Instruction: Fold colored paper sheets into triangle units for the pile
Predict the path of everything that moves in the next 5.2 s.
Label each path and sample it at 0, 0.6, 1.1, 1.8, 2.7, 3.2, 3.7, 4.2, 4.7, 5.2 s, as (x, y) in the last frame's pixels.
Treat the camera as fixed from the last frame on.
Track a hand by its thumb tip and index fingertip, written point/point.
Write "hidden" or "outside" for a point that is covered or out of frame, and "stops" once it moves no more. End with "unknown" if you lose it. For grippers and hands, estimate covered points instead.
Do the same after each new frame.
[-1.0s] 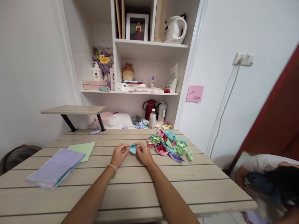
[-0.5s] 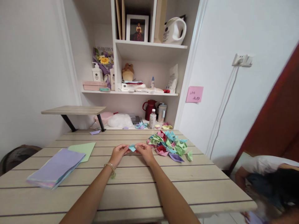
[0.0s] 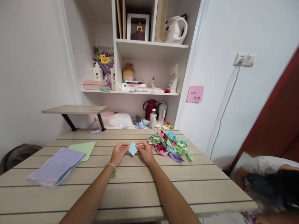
right hand: (137, 147)/(137, 145) (134, 152)/(134, 145) (134, 150)/(133, 149) (134, 150)/(132, 149) (137, 149)/(136, 147) (135, 149)/(135, 148) (135, 149)/(134, 150) (134, 149)/(134, 150) (134, 149)/(133, 150) (134, 151)/(133, 152)

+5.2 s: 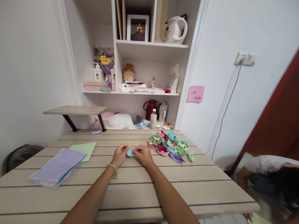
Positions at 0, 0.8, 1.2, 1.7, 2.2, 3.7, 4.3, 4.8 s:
right hand: (134, 152)/(133, 152) (134, 152)/(133, 152) (134, 153)/(133, 152) (134, 151)/(132, 150) (136, 153)/(133, 153) (134, 154)/(137, 147) stops

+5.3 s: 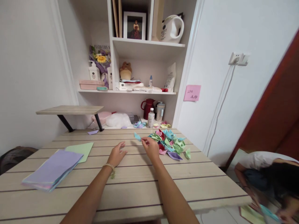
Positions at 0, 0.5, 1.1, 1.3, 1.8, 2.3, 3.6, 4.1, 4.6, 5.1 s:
light blue folded paper: (137, 136) (147, 130) (135, 153) (134, 153) (132, 154) (131, 155) (132, 149) (132, 149) (132, 147) (131, 147)
left hand: (128, 152)/(126, 143) (129, 153)/(130, 148) (133, 155)/(134, 148) (133, 154)/(134, 149) (132, 152)/(131, 151) (131, 152)/(130, 151) (133, 152)/(132, 148) (132, 151)/(131, 148) (130, 148)/(130, 146) (128, 146)/(127, 145)
right hand: (143, 141)/(142, 140) (153, 137)/(151, 135) (141, 146)/(138, 147) (140, 148)/(136, 147) (136, 155)/(134, 153) (135, 156)/(131, 154) (134, 151)/(134, 150) (136, 149)/(135, 149) (136, 146)/(138, 144) (136, 149)/(135, 147)

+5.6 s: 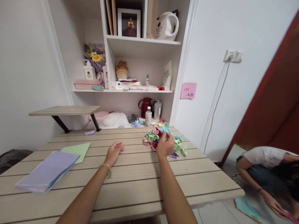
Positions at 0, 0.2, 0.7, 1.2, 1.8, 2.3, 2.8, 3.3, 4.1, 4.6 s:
purple paper sheet: (49, 169) (49, 169) (49, 169) (49, 169) (45, 171) (51, 171) (113, 142) (127, 141) (125, 140) (121, 140)
left hand: (124, 145)/(123, 144) (124, 146)/(124, 145) (126, 148)/(126, 146) (127, 149)/(127, 148) (126, 151)/(128, 151) (126, 152)/(129, 152) (126, 149)/(125, 141) (123, 150)/(121, 141) (116, 142)/(111, 141) (122, 147)/(121, 141)
right hand: (167, 135)/(166, 134) (172, 139)/(173, 138) (164, 137)/(169, 134) (82, 167)/(82, 155) (61, 175)/(62, 175) (69, 169)/(71, 170) (126, 148)/(120, 145) (137, 144)/(134, 142) (134, 142)/(138, 134) (124, 155)/(125, 143)

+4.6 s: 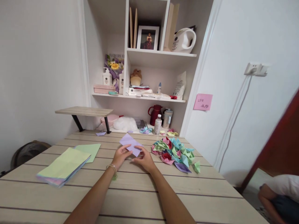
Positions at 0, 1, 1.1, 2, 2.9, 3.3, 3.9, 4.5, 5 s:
purple paper sheet: (131, 144) (134, 147) (134, 143) (135, 148) (135, 150) (135, 151) (138, 156) (133, 157) (136, 153)
left hand: (133, 152)/(131, 146) (133, 151)/(134, 152) (133, 150)/(134, 151) (133, 152)/(131, 145) (133, 152)/(133, 153) (133, 152)/(134, 153) (134, 153)/(134, 153) (133, 153)/(132, 150) (135, 157)/(135, 150)
right hand: (134, 161)/(136, 148) (139, 153)/(139, 152) (139, 153)/(140, 152) (140, 152)/(140, 148) (140, 150)/(136, 153) (138, 152)/(137, 153) (138, 158)/(137, 149) (138, 158)/(136, 154) (140, 157)/(139, 152)

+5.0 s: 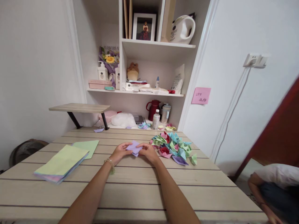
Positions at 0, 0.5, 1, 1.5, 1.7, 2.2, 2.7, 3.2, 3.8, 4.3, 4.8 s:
purple paper sheet: (134, 148) (135, 150) (136, 157) (132, 144) (132, 144) (132, 146) (133, 148) stops
left hand: (133, 152)/(132, 145) (131, 149)/(131, 146) (135, 152)/(136, 149) (130, 146)/(128, 144) (129, 146)/(128, 145) (132, 149)/(131, 145) (133, 148)/(130, 143) (132, 145)/(131, 146) (132, 145)/(132, 145) (134, 147)/(132, 145) (133, 147)/(133, 144)
right hand: (138, 152)/(137, 147) (140, 146)/(139, 144) (138, 152)/(135, 152) (137, 148)/(137, 146) (137, 147)/(137, 148) (138, 144)/(138, 146) (138, 144)/(140, 141) (137, 144)/(137, 142) (135, 147)/(134, 144) (136, 147)/(134, 145) (137, 146)/(137, 144)

